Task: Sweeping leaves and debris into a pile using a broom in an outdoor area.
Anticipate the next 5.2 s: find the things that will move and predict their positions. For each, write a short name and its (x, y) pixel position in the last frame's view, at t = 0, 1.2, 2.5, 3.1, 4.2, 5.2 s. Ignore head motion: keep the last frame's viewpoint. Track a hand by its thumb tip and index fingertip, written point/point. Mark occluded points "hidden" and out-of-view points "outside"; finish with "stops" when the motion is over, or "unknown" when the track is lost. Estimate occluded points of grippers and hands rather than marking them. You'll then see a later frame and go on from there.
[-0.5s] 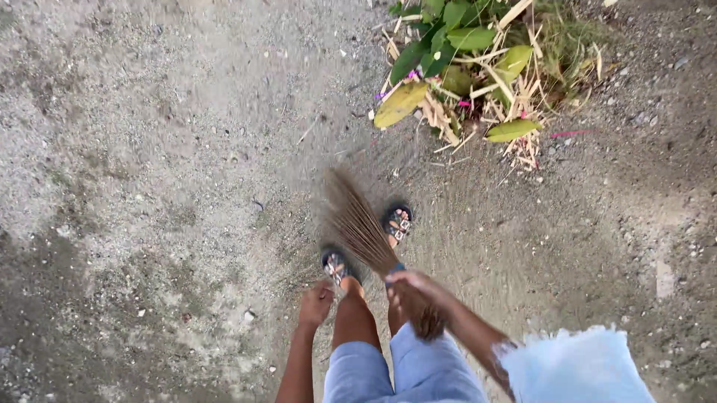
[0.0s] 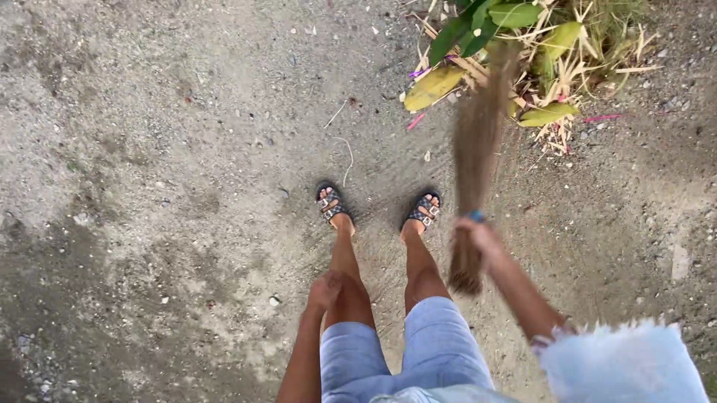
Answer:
brown stick broom: (479, 174) (389, 119) outside outside outside outside
pile of leaves and debris: (532, 54) (509, 25) (539, 38) stops
large yellow leaf: (434, 87) (409, 82) (513, 140) stops
left hand: (336, 278)/(337, 273) (260, 263)/(265, 253) (286, 109)/(293, 116) outside outside outside
right hand: (450, 220)/(454, 223) (365, 146)/(391, 152) (337, 4)/(334, 20) outside outside outside

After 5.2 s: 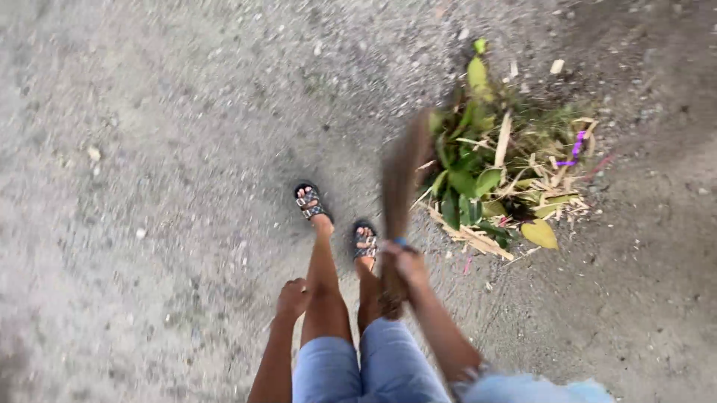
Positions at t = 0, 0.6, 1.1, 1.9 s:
brown stick broom: (398, 213) (464, 153) outside outside
left hand: (311, 286)/(312, 279) (288, 188)/(294, 181) (237, 159)/(252, 155) (406, 7)/(413, 2)
right hand: (388, 247)/(388, 250) (445, 170)/(447, 187) (350, 27)/(351, 31) outside

